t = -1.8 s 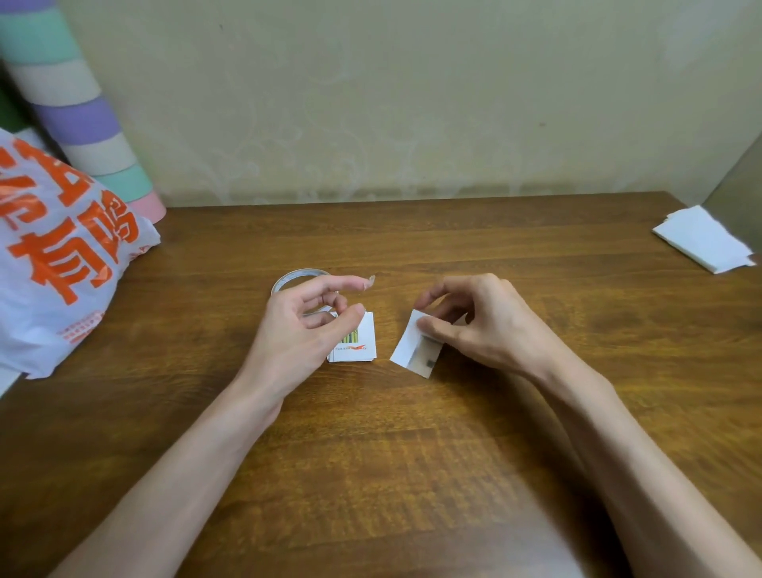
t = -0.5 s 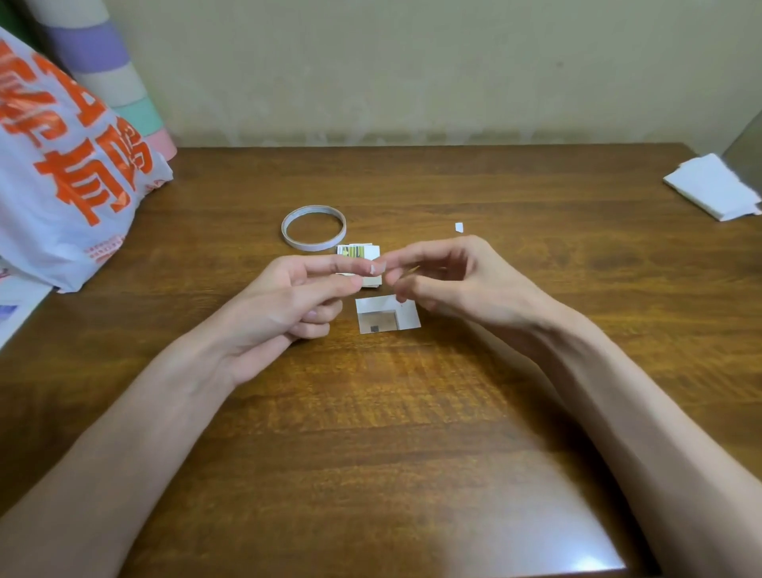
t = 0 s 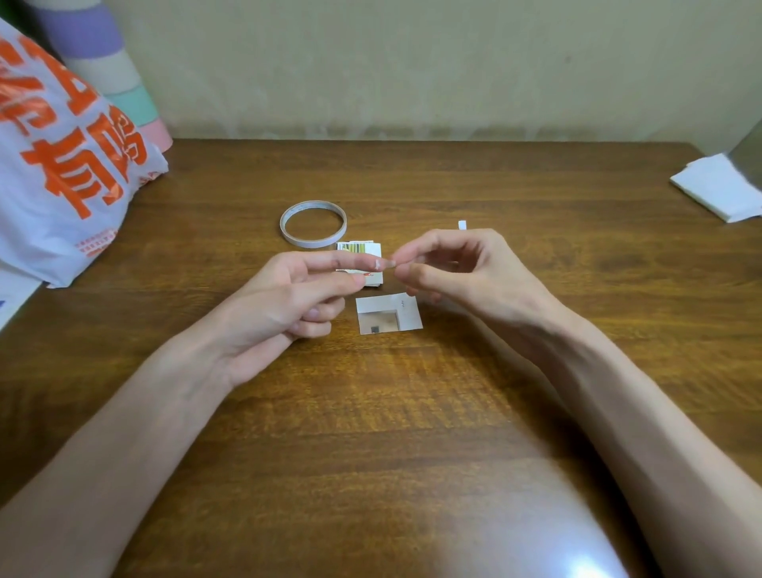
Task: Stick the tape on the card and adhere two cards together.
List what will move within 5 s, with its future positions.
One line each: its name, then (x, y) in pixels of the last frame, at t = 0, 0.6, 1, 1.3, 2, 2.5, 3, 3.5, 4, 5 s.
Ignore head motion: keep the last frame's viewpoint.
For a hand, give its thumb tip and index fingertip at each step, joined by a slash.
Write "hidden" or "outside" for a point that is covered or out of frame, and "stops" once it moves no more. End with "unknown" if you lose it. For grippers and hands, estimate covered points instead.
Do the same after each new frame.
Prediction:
small translucent tape piece: (386, 263) (405, 241) (390, 268) (385, 272) (379, 273) (378, 276) (381, 274) (384, 278) (375, 294) (376, 295)
left hand: (366, 284)/(386, 272) (357, 271)/(382, 255) (348, 287)/(362, 265) (363, 286)/(371, 257) (373, 280)/(378, 280) (371, 280)/(375, 283) (354, 279)/(375, 277) (362, 298)/(371, 278) (376, 327)/(372, 291) (373, 325)/(373, 294)
right hand: (403, 274)/(399, 272) (414, 249)/(409, 254) (402, 266)/(393, 281) (396, 267)/(384, 286) (391, 275)/(379, 287) (391, 277)/(386, 290) (399, 270)/(395, 281) (395, 265)/(390, 287) (383, 285)/(376, 315) (392, 279)/(381, 309)

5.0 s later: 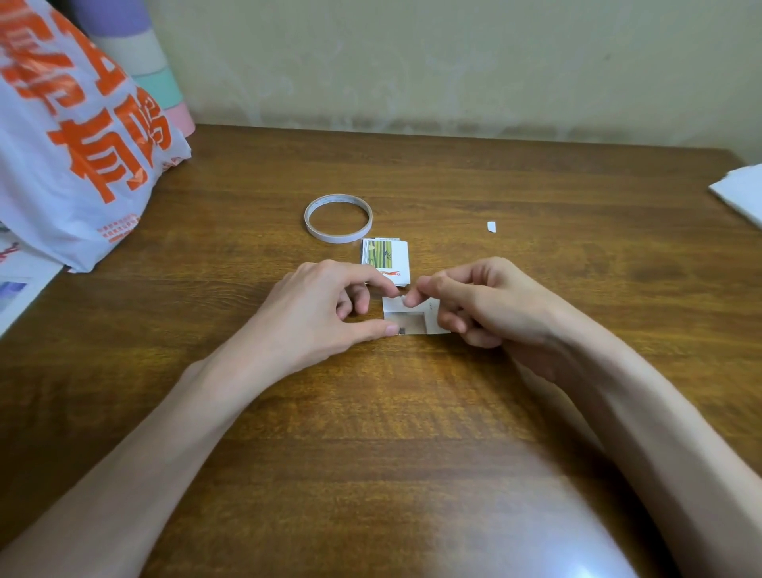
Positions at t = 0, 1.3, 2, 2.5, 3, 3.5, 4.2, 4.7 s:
white card with brown picture: (414, 317) (418, 318) (421, 317) (418, 319) (421, 321) (419, 325) (422, 332) (422, 332)
left hand: (401, 328)/(401, 295) (404, 331)/(417, 301) (405, 332)/(421, 312) (404, 329)/(419, 308) (407, 325)/(405, 298) (406, 341)/(401, 308) (375, 279)/(372, 271) (364, 252)/(379, 254)
right hand: (423, 280)/(409, 311) (437, 290)/(423, 317) (434, 284)/(438, 299) (411, 302)/(424, 293) (404, 294)/(422, 281) (418, 264)/(420, 257) (384, 269)/(392, 260) (383, 254)/(394, 215)

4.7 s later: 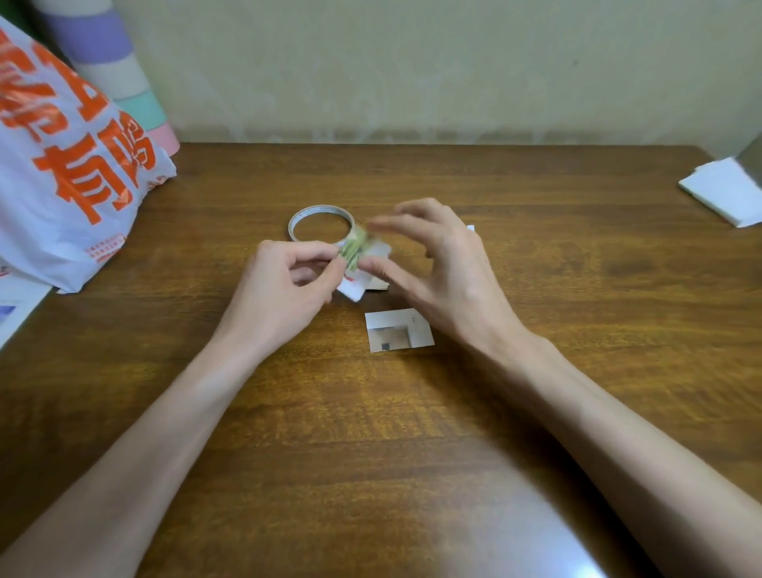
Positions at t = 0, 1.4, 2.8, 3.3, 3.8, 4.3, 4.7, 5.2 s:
white card with green bamboo picture: (360, 262) (401, 323) (400, 327) (401, 328) (403, 330) (396, 291) (396, 277) (386, 270)
left hand: (345, 261)/(359, 262) (340, 277)/(354, 262) (392, 334)/(372, 318) (391, 334)/(374, 316) (392, 326)/(377, 294) (380, 288)/(383, 296) (378, 270)/(379, 282) (372, 266)/(374, 269)
right hand: (363, 262)/(372, 224) (409, 301)/(406, 302) (380, 323)/(408, 307) (410, 325)/(411, 299) (416, 311)/(422, 311) (394, 289)/(400, 296) (401, 276)/(402, 281) (396, 276)/(395, 278)

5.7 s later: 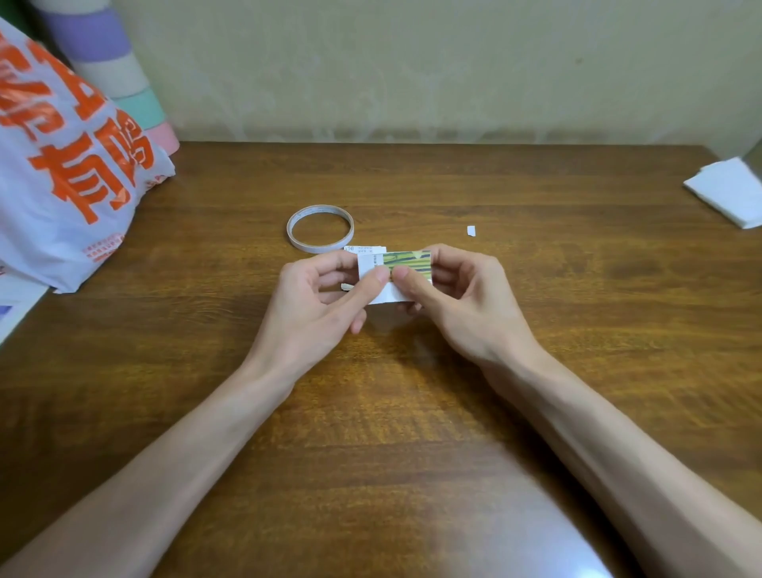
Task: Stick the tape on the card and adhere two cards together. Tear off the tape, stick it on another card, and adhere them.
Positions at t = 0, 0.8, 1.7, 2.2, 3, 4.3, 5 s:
white card with green bamboo picture: (394, 275) (390, 272) (397, 271) (389, 265) (387, 268) (405, 218) (406, 214)
thin white tape roll: (320, 229) (320, 229) (320, 229) (320, 229) (320, 229) (332, 214) (409, 241)
left hand: (380, 269)/(381, 274) (377, 268)/(378, 279) (381, 269)/(386, 269) (378, 270)/(384, 272) (377, 263)/(383, 264) (324, 220)/(324, 222) (374, 238)/(391, 237)
right hand: (401, 275)/(396, 280) (403, 270)/(403, 281) (402, 274)/(401, 278) (399, 274)/(392, 274) (404, 272)/(406, 277) (383, 226)/(382, 205) (442, 253)/(424, 246)

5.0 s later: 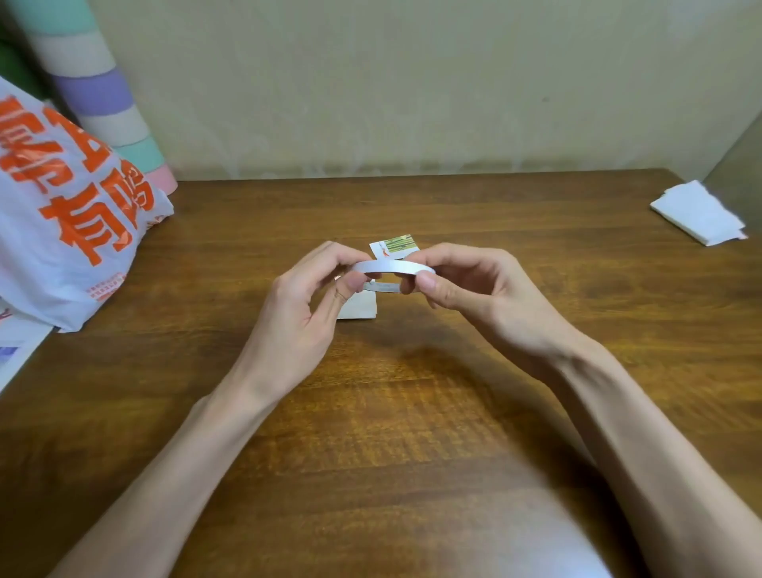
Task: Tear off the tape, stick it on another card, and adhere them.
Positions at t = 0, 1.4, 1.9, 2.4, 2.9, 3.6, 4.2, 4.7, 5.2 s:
thin white tape roll: (392, 274) (349, 286) (347, 284) (346, 289) (341, 291) (348, 274) (354, 322) (293, 287) (282, 286)
small white-backed tape piece: hidden hidden hidden hidden hidden (384, 247) (349, 269) (380, 268) (375, 276)
left hand: (360, 272)/(375, 271) (381, 303)/(372, 298) (364, 289)/(358, 300) (353, 289)/(353, 311) (357, 295)/(354, 310) (338, 260)/(343, 291) (394, 290)/(400, 343) (370, 273)/(371, 248) (367, 277)/(367, 276)
right hand: (422, 284)/(406, 279) (386, 293)/(386, 275) (383, 297)/(380, 265) (373, 302)/(382, 269) (369, 305)/(373, 301) (388, 260)/(386, 252) (361, 282)/(355, 274) (394, 281)/(382, 276) (389, 292)/(376, 283)

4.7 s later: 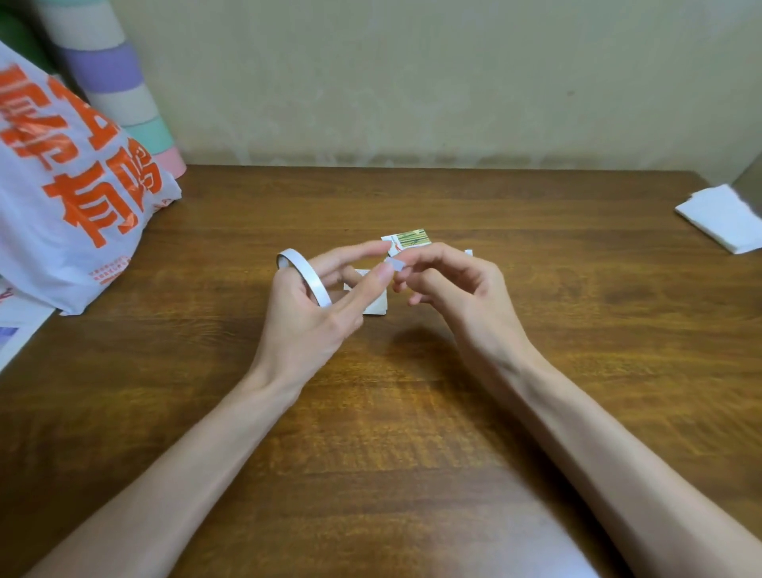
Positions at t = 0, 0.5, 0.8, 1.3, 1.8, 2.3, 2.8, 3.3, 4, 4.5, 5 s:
thin white tape roll: (304, 279) (293, 278) (276, 278) (308, 283) (313, 286) (307, 283) (300, 280) (312, 284) stops
small white-backed tape piece: (395, 263) (389, 271) (364, 264) (390, 269) (395, 266) (395, 264) (383, 272) (397, 264) (399, 261) stops
left hand: (385, 268)/(387, 242) (381, 272)/(381, 271) (357, 261)/(358, 267) (376, 278)/(386, 272) (378, 288)/(392, 273) (384, 286)/(390, 275) (378, 281)/(383, 279) (380, 293)/(396, 273) (386, 289)/(400, 261) stops
right hand: (408, 277)/(396, 271) (403, 289)/(390, 278) (378, 298)/(380, 244) (404, 275)/(405, 275) (402, 276)/(400, 273) (398, 275)/(401, 275) (394, 283)/(395, 285) (399, 277)/(403, 278) (410, 272)/(401, 273) stops

